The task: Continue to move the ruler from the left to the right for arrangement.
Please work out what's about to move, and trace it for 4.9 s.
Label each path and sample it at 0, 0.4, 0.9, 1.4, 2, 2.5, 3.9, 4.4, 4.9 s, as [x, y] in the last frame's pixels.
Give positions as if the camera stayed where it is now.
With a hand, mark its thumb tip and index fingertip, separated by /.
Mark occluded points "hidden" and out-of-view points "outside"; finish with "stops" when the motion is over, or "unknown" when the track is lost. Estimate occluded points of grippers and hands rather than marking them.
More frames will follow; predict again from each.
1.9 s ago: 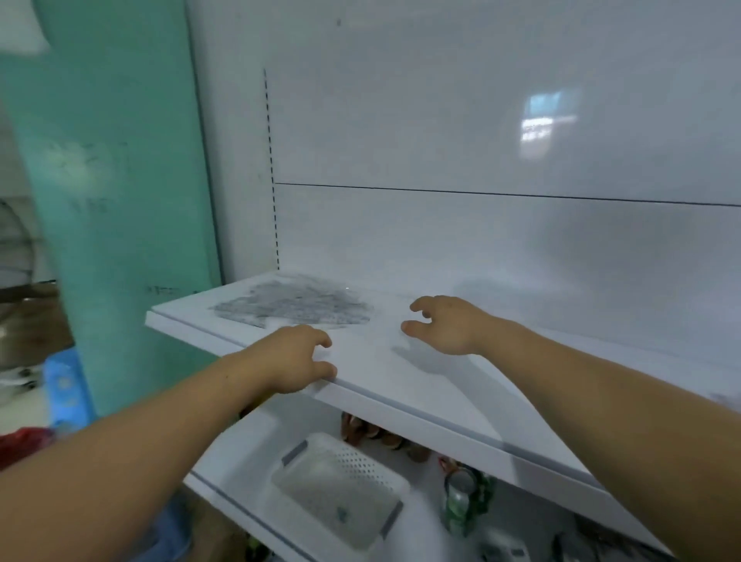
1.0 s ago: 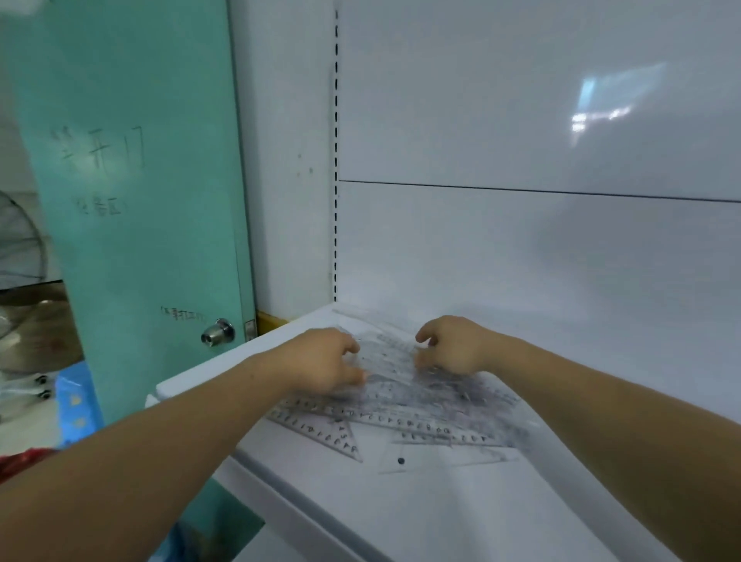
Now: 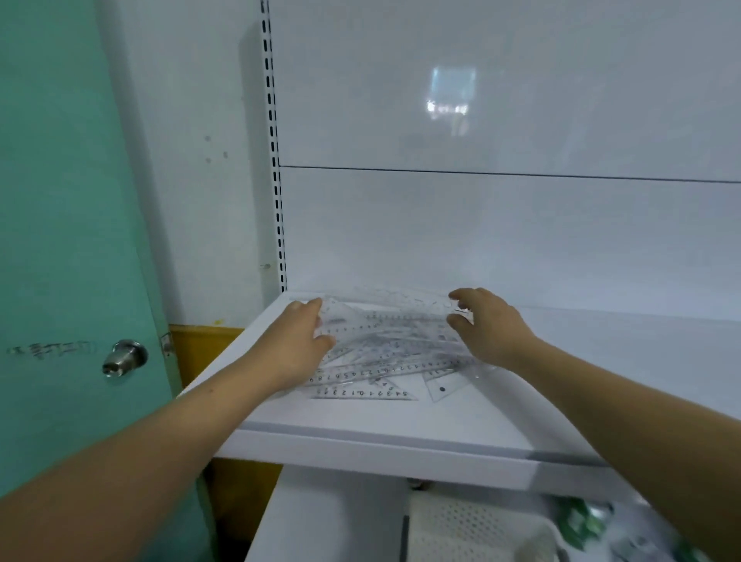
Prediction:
clear isosceles triangle ruler: [345, 317] [536, 345] outside outside outside outside hidden hidden hidden
clear straight ruler: [411, 299] [649, 319] outside outside outside outside hidden hidden hidden
clear straight ruler: [376, 371] [376, 371] hidden hidden hidden hidden hidden [379, 350] [380, 359]
left hand: [335, 330]/[322, 294] [525, 352]/[512, 307] outside outside outside outside [394, 359]/[354, 324] [380, 359]/[358, 330] [361, 364]/[351, 343]
right hand: [450, 311]/[450, 290] [663, 336]/[654, 311] outside outside outside outside [432, 359]/[411, 314] [410, 330]/[400, 302] [423, 333]/[426, 326]

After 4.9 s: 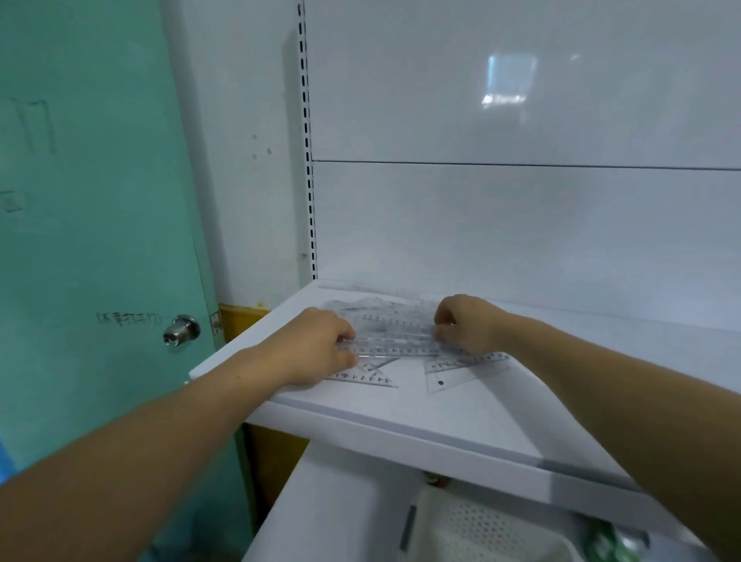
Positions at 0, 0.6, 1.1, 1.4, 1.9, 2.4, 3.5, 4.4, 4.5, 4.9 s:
clear straight ruler: [388, 349] [363, 354] [359, 355] [349, 349] [336, 326] [587, 361] outside outside outside outside
clear straight ruler: [403, 321] [405, 310] [386, 317] [400, 308] [403, 311] [648, 324] outside outside outside hidden
left hand: [360, 350]/[356, 330] [329, 359]/[332, 340] [323, 354]/[326, 343] [306, 344]/[317, 330] [307, 341]/[304, 318] [554, 369]/[547, 339] outside outside outside outside
right hand: [432, 326]/[438, 320] [436, 324]/[432, 306] [419, 312]/[413, 307] [413, 324]/[421, 300] [421, 330]/[424, 303] [701, 351]/[694, 337] outside outside outside outside

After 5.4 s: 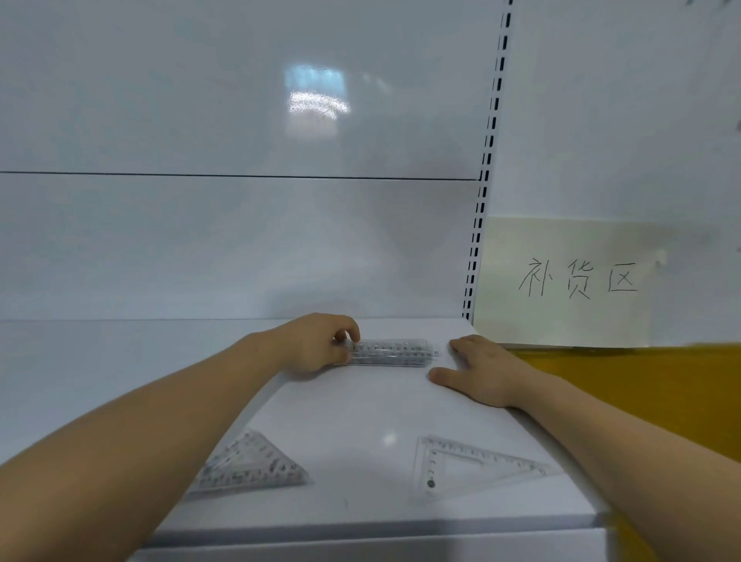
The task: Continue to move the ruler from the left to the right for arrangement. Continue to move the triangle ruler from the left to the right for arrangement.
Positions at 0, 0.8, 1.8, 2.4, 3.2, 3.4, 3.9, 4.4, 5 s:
clear straight ruler: [390, 349] hidden hidden hidden hidden hidden hidden [355, 345] [355, 345]
clear straight ruler: hidden hidden hidden hidden hidden outside outside outside [88, 436]
clear long triangle ruler: hidden hidden hidden hidden outside outside outside outside [244, 434]
left hand: [350, 353]/[355, 341] [37, 420]/[43, 380] outside outside outside outside outside outside [85, 419]/[127, 375]
right hand: [427, 370]/[447, 350] [126, 370]/[161, 330] outside outside outside outside outside outside [225, 479]/[291, 416]

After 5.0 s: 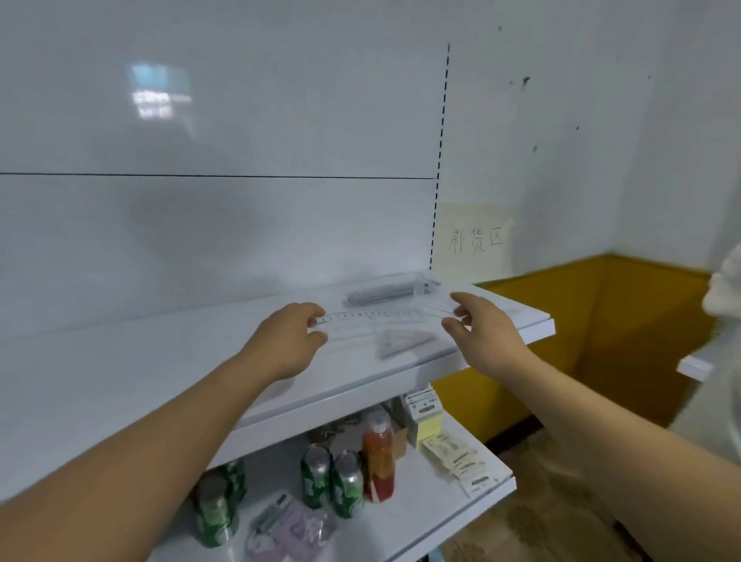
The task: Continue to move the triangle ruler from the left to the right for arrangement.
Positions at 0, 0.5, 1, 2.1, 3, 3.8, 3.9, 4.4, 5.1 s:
clear straight ruler: [370, 315] [397, 295] [413, 292] [400, 287] [389, 291] stops
clear long triangle ruler: [434, 301] [468, 309] [486, 319] [472, 321] hidden hidden hidden hidden hidden
left hand: [325, 327]/[322, 305] [368, 305]/[361, 290] [390, 305]/[377, 292] [379, 293]/[364, 277] [191, 395]/[159, 366] outside outside outside outside
right hand: [445, 314]/[451, 289] [488, 306]/[482, 290] [493, 304]/[475, 297] [455, 299]/[446, 294] [243, 329]/[242, 309] outside outside outside outside

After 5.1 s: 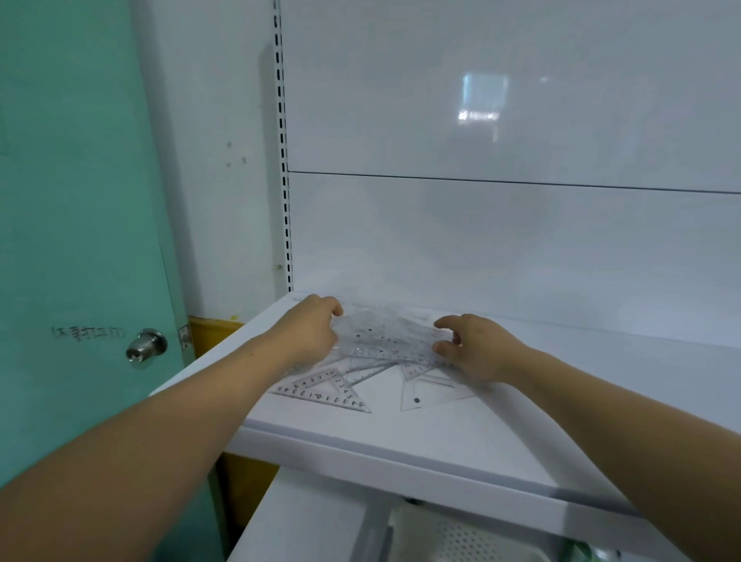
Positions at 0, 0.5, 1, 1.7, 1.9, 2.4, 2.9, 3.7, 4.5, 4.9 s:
clear straight ruler: [365, 315] [318, 302] [458, 341] outside outside outside outside outside outside outside
clear straight ruler: [415, 328] [414, 325] [549, 350] outside outside outside outside hidden hidden hidden
left hand: [330, 329]/[341, 308] [282, 323]/[293, 299] [403, 354]/[423, 326] outside outside outside outside outside outside [692, 462]/[637, 420]
right hand: [433, 340]/[435, 321] [438, 345]/[439, 324] [582, 376]/[587, 348] outside outside outside outside outside outside [728, 394]/[667, 348]

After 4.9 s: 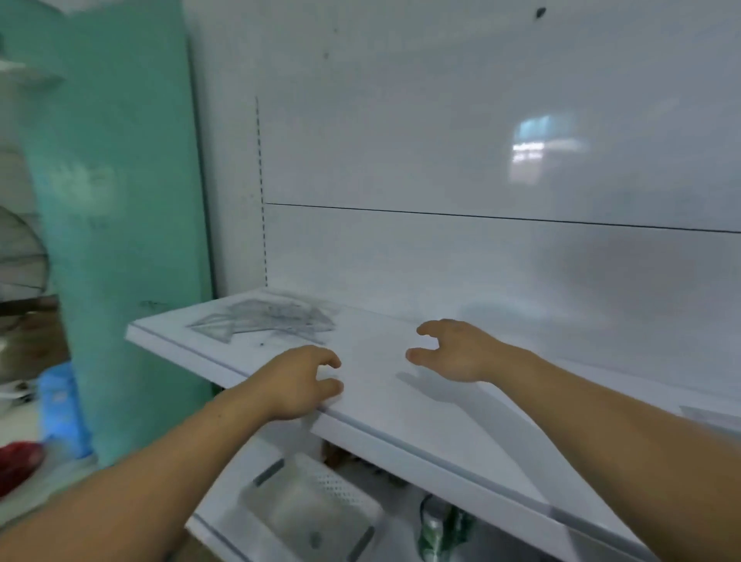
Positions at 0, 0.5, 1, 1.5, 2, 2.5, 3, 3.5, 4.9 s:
clear isosceles triangle ruler: hidden hidden hidden [259, 313] [260, 302] [335, 327] [608, 481] outside [731, 538]
clear straight ruler: hidden hidden hidden [291, 306] [296, 298] [366, 309] [723, 508] outside outside
left hand: [344, 378]/[343, 358] [205, 346]/[208, 326] [237, 324]/[243, 302] [234, 316]/[246, 298] [229, 304]/[241, 283] [294, 325]/[311, 299] [537, 476]/[563, 424] outside/[734, 468] [653, 486]/[629, 445]
right hand: [405, 350]/[416, 327] [285, 331]/[304, 315] [275, 314]/[280, 307] [293, 314]/[308, 310] [298, 305]/[317, 301] [367, 331]/[393, 320] outside outside outside

